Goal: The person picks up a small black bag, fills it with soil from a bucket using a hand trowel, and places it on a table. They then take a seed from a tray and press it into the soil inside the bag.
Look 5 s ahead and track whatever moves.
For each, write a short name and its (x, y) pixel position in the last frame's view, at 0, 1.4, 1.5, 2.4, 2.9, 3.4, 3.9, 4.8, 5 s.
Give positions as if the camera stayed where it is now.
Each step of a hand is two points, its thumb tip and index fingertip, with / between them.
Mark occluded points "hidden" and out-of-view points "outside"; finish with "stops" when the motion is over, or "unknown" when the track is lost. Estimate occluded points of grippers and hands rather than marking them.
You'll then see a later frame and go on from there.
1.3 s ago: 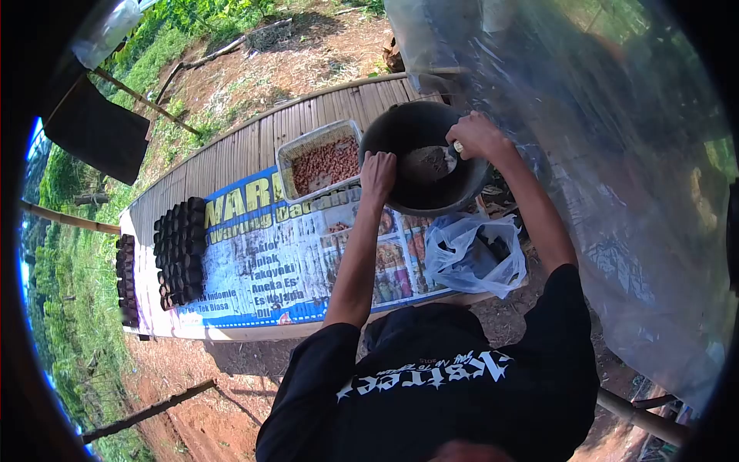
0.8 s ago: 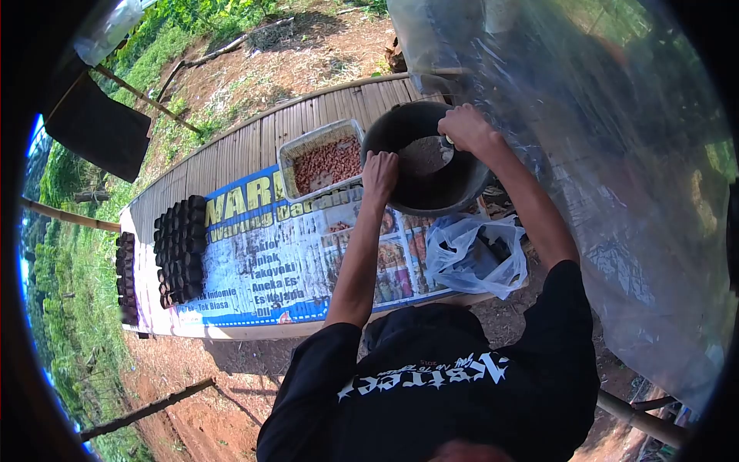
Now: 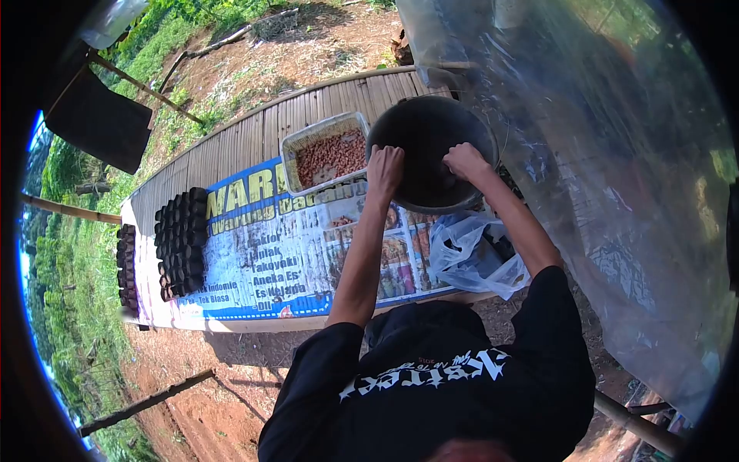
metal hand trowel with pale handle: (445, 169) (438, 168) (440, 169) (449, 180) (452, 156) (448, 145) (448, 143) (468, 169) (468, 169)
left hand: (396, 157)/(396, 161) (403, 164)/(404, 145) (401, 164)/(403, 149) (398, 161)/(398, 167) (399, 162)/(398, 167) (399, 161)/(398, 167) (398, 161)/(398, 166) (399, 156)/(398, 158) (399, 155)/(398, 156)
right hand: (453, 167)/(455, 166) (429, 160)/(430, 163) (434, 162)/(437, 159) (453, 175)/(457, 171) (465, 159)/(475, 154) (467, 151)/(479, 143) (467, 150)/(475, 141) (423, 155)/(426, 155) (422, 159)/(427, 158)

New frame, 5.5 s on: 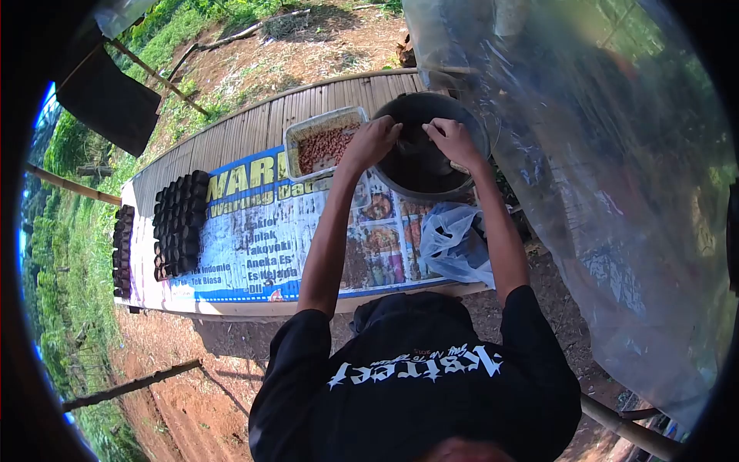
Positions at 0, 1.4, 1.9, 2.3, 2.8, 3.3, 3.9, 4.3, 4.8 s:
small black planting bag: (412, 137) (342, 268) (338, 265) (340, 273) (348, 267) (343, 270) (341, 268) (343, 270) (347, 267)
left hand: (400, 126)/(390, 133) (332, 266)/(327, 271) (328, 267)/(325, 272) (329, 270)/(325, 275) (336, 263)/(330, 259) (332, 269)/(328, 268) (330, 267)/(324, 268) (332, 269)/(327, 269) (335, 265)/(328, 260)
right hand: (425, 124)/(433, 133) (351, 265)/(361, 269) (347, 263)/(353, 266) (351, 264)/(358, 268) (350, 274)/(361, 281) (352, 265)/(364, 269) (351, 267)/(360, 270) (356, 266)/(363, 269) (357, 264)/(367, 270)

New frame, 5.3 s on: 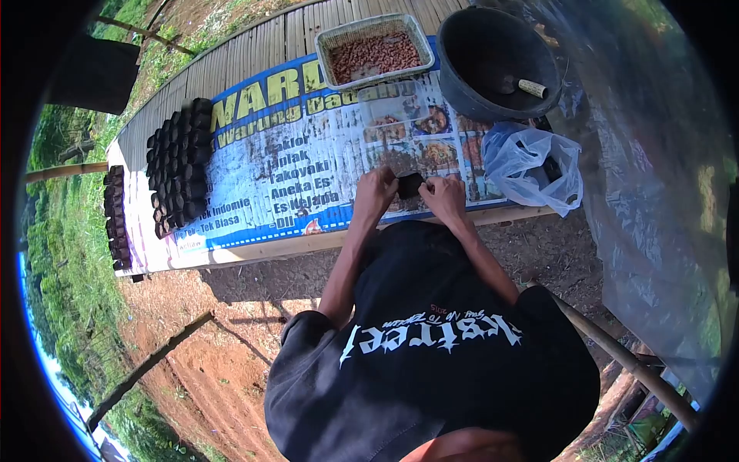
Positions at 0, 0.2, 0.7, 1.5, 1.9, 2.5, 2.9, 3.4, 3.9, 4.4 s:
left hand: (396, 181)/(392, 180) (395, 186)/(389, 185) (397, 180)/(391, 180) (396, 178)/(388, 179) (397, 189)/(387, 182) (393, 183)/(386, 185) (392, 175)/(383, 171) (379, 174)/(373, 172) (380, 175)/(375, 173) (395, 183)/(384, 177)
right hand: (421, 186)/(430, 190) (420, 181)/(429, 185) (421, 188)/(428, 191) (420, 188)/(426, 191) (418, 187)/(429, 192) (419, 183)/(427, 187) (414, 183)/(420, 180) (404, 184)/(403, 177) (455, 107)/(452, 112) (414, 189)/(423, 191)

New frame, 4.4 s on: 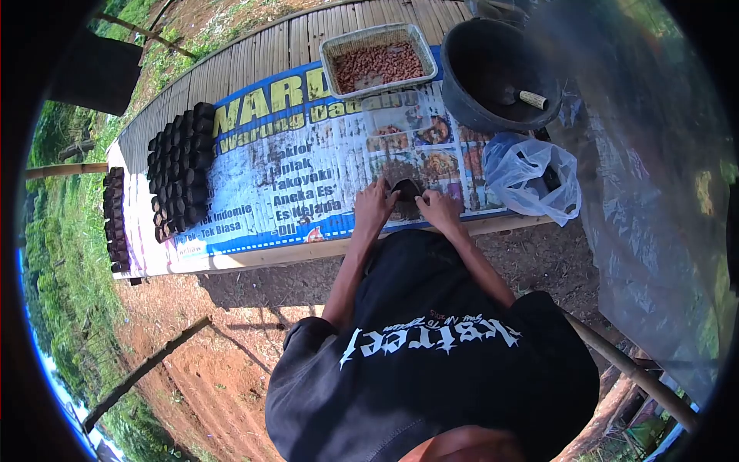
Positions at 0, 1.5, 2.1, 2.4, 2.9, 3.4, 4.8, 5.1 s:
small reddish seed: hidden hidden hidden hidden hidden hidden (341, 80) (374, 127)
left hand: (398, 192)/(387, 187) (380, 182)/(375, 190) (343, 173)/(341, 178) (338, 169)/(336, 175) (334, 171)/(333, 175) (331, 179)/(329, 184) (336, 201)/(335, 204) (352, 183)/(349, 186)
right hand: (416, 199)/(425, 201) (411, 176)/(415, 182) (385, 64)/(395, 49) (346, 80)/(342, 61) (391, 64)/(388, 57) (340, 75)/(332, 64) (343, 83)/(344, 78) (378, 130)/(372, 119)

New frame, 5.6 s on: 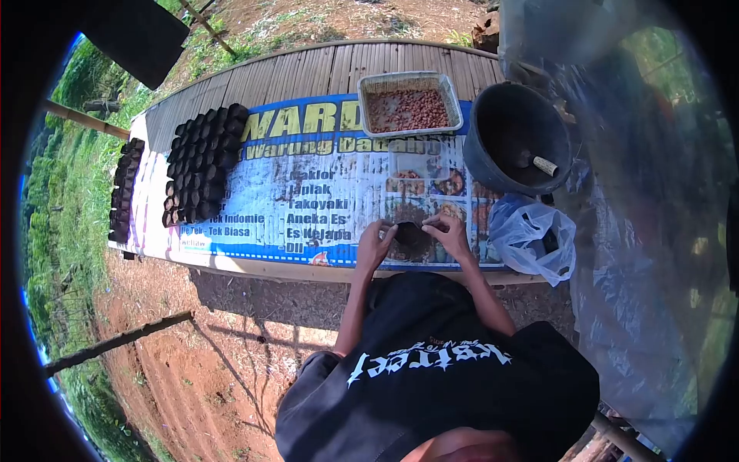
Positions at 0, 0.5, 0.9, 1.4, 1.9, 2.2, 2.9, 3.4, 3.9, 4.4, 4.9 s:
right hand: (426, 229)/(426, 223) (414, 236)/(417, 232) (412, 237)/(413, 234) (409, 235)/(408, 231) (413, 221)/(420, 215) (404, 234)/(418, 223) (404, 235)/(418, 222) (402, 233)/(418, 221) (401, 233)/(417, 220) (413, 231)/(424, 232) (420, 224)/(424, 230)

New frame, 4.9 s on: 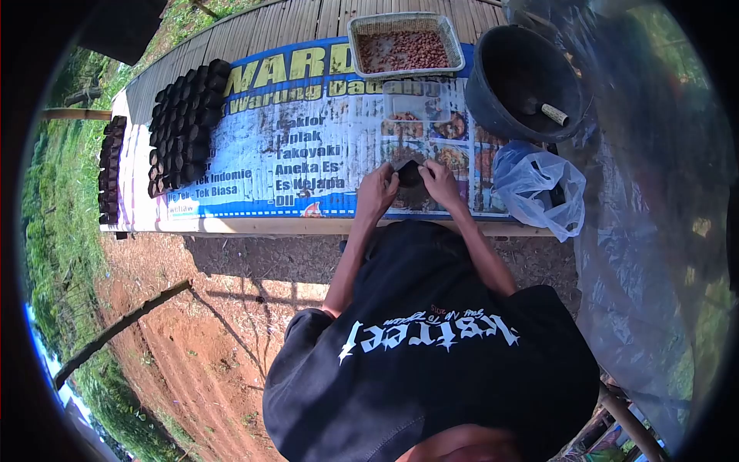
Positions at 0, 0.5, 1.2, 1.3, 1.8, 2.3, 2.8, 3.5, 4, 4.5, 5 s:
right hand: (420, 169)/(424, 175) (417, 174)/(423, 179) (419, 177)/(427, 182) (420, 177)/(428, 181) (412, 187)/(420, 201) (422, 175)/(428, 177) (417, 175)/(424, 192) (427, 180)/(433, 178) (420, 188)/(417, 173) (417, 188)/(415, 175) (423, 180)/(432, 182)

